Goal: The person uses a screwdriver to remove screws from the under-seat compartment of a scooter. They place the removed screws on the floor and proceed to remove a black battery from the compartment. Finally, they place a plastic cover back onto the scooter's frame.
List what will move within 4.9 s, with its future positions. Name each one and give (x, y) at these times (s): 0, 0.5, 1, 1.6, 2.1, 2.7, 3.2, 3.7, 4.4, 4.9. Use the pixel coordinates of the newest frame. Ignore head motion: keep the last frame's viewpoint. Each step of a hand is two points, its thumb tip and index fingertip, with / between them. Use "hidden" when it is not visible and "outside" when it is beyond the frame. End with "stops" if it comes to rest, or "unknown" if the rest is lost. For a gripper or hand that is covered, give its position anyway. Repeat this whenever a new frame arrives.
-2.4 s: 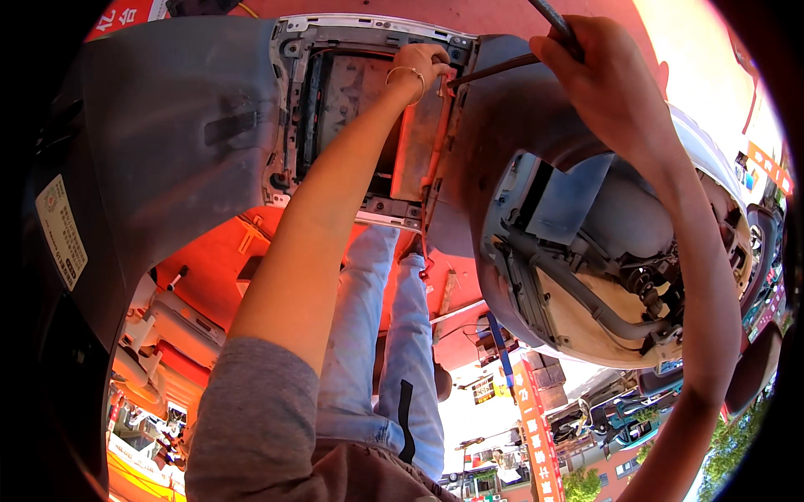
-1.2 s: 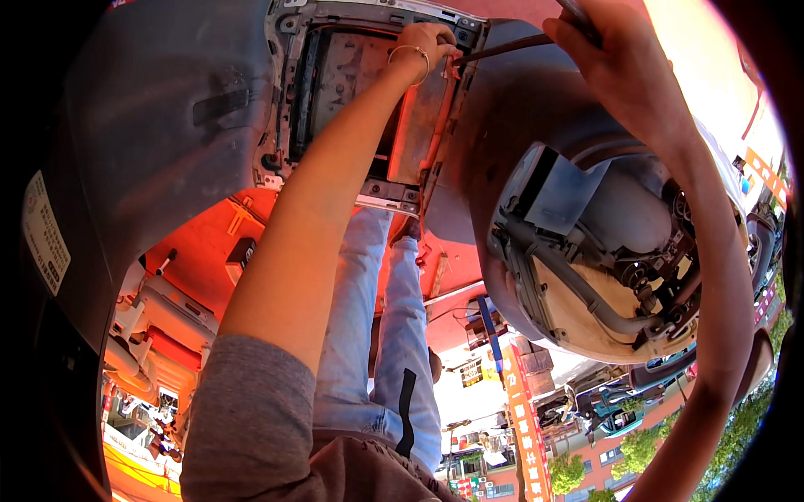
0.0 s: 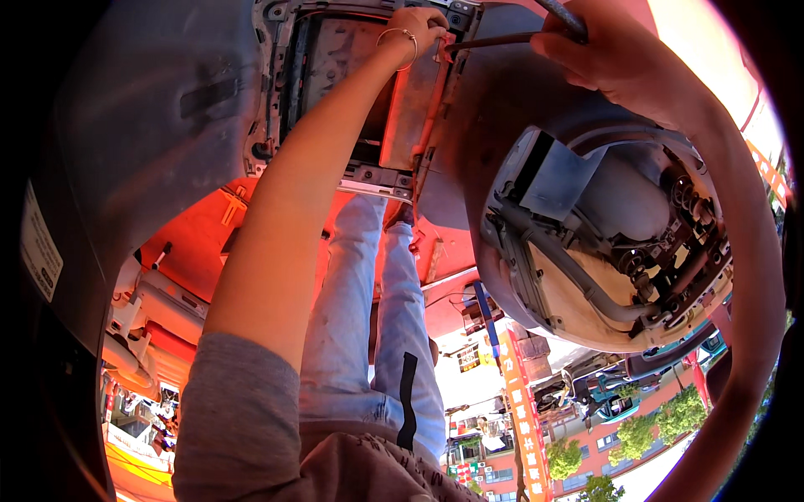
dark T-handle socket wrench: (506, 40) outside outside (532, 64) (517, 34) outside outside outside outside outside
left hand: (442, 28)/(441, 28) outside outside/(495, 4) (556, 89)/(535, 97) (535, 49)/(511, 34) (508, 1)/outside outside (519, 12)/outside outside outside
right hand: (549, 35)/(571, 58) (509, 34)/(516, 31) (523, 54)/(508, 48) outside outside (580, 45)/(553, 7) outside outside outside outside

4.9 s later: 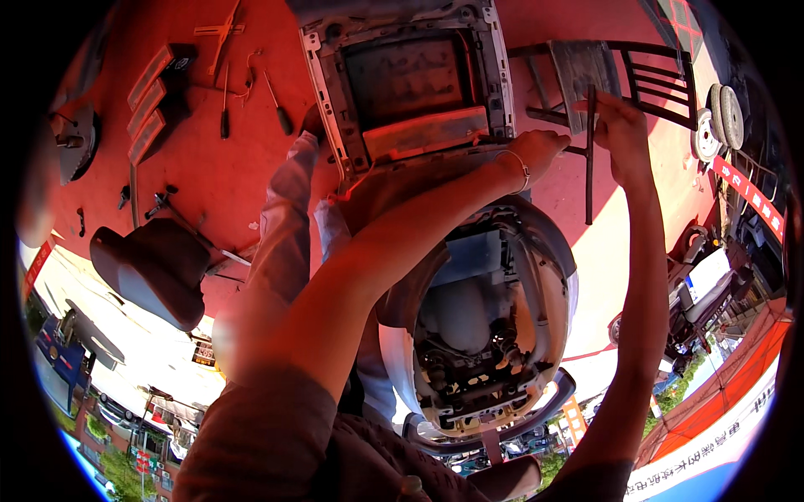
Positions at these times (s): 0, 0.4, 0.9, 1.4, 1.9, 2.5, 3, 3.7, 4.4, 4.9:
dark T-handle socket wrench: (565, 148) (570, 149) (569, 157) (551, 144) (541, 142) (525, 174) (560, 176) (335, 211) (241, 59) (241, 59)
left hand: (554, 153)/(560, 146) (555, 152)/(556, 141) (549, 159)/(555, 151) (540, 151)/(540, 143) (524, 143)/(534, 134) (471, 133)/(472, 134) (442, 101)/(447, 97) (285, 219)/(313, 222) (187, 123)/(195, 120) (156, 235)/(163, 237)
right hand: (596, 120)/(577, 108) (617, 143)/(599, 132) (608, 134)/(585, 119) (591, 165)/(561, 151) (564, 136)/(563, 138) (571, 212)/(567, 195) (609, 214)/(605, 208) (302, 292)/(298, 269) (358, 202)/(354, 205) (371, 158)/(359, 160)

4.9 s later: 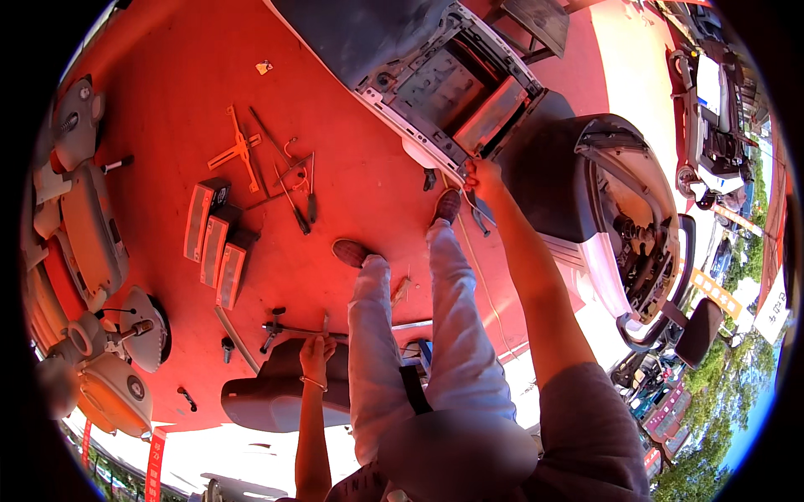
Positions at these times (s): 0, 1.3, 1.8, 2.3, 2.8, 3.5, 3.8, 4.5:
black battery with orange top: (490, 115) (498, 118) (488, 119) (464, 106) (462, 108) (468, 97) stops
left hand: (319, 335)/(325, 334) (491, 158)/(492, 168) (479, 147)/(499, 164) (447, 120)/(453, 140) (429, 108)/(427, 108) (422, 124)/(436, 118) (418, 176)/(425, 171) (354, 240)/(349, 239)
right hand: (473, 157)/(468, 163) (520, 114)/(500, 94) (513, 115)/(483, 97) (500, 97)/(470, 85) (496, 98)/(469, 84) (429, 86)/(420, 78) (328, 185)/(330, 184) (310, 191)/(310, 185)

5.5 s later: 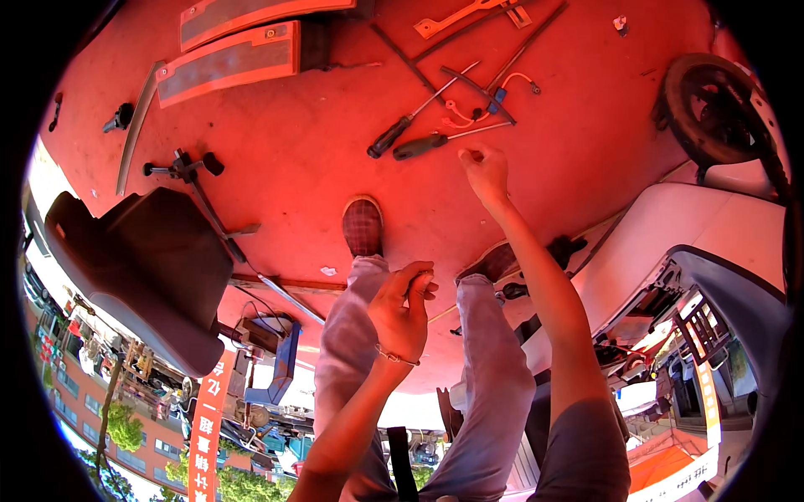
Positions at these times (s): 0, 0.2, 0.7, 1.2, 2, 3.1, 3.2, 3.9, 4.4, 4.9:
long screwdriver with dark green handle: (450, 137) (450, 137) (450, 137) (450, 137) (549, 431) outside outside outside stops
red cable with inline circuit breaker: (496, 100) (499, 99) (471, 183) (416, 296) (512, 460) outside outside outside outside outside
small silver terminal screw: hidden hidden hidden hidden hidden (577, 491) (584, 491) (623, 479) (636, 498) (637, 500)
left hand: (423, 273)/(425, 267) (424, 273)/(427, 267) (443, 273)/(442, 270) (426, 280)/(431, 280) (511, 415)/(504, 408) (584, 493)/(579, 486) (591, 492)/(585, 487) (628, 480)/(616, 478) (639, 501)/(636, 488) outside/(637, 491)
right hand: (457, 154)/(459, 158) (453, 113)/(457, 111) (517, 190)/(506, 200) (419, 142)/(421, 154) (502, 438)/(497, 429) outside outside outside stops

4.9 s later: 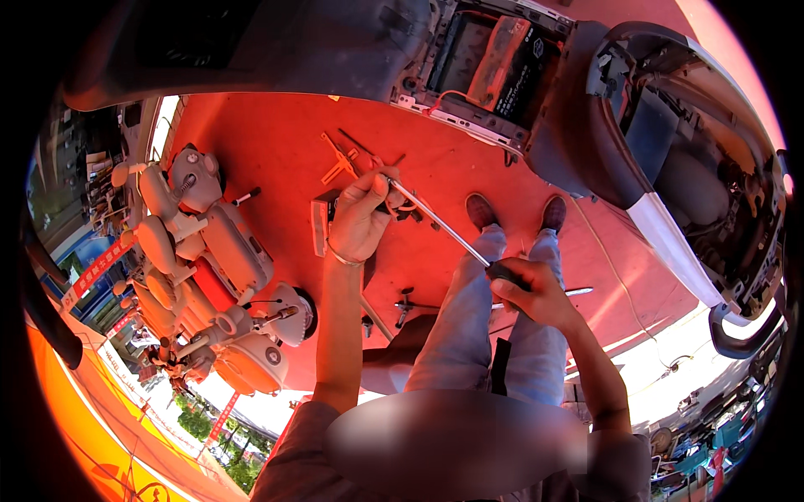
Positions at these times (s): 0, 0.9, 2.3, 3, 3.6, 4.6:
long screwdriver with dark green handle: (467, 247) (460, 230) (576, 171) (636, 78) (628, 76) outside
red cable with inline circuit breaker: (392, 205) (374, 199) (431, 170) (530, 106) (521, 92) (445, 50)
small silver terminal screw: (387, 179) (376, 166) (458, 98) (514, 27) (509, 49) hidden
left hand: (377, 177)/(397, 172) (359, 176)/(377, 163) (418, 136)/(426, 127) (461, 51)/(505, 82) (498, 56)/(505, 57) (499, 27)/(486, 28)
right hand: (496, 283)/(491, 282) (485, 267)/(492, 256) (615, 231)/(608, 200) (687, 135)/(673, 114) (686, 119)/(669, 105) outside

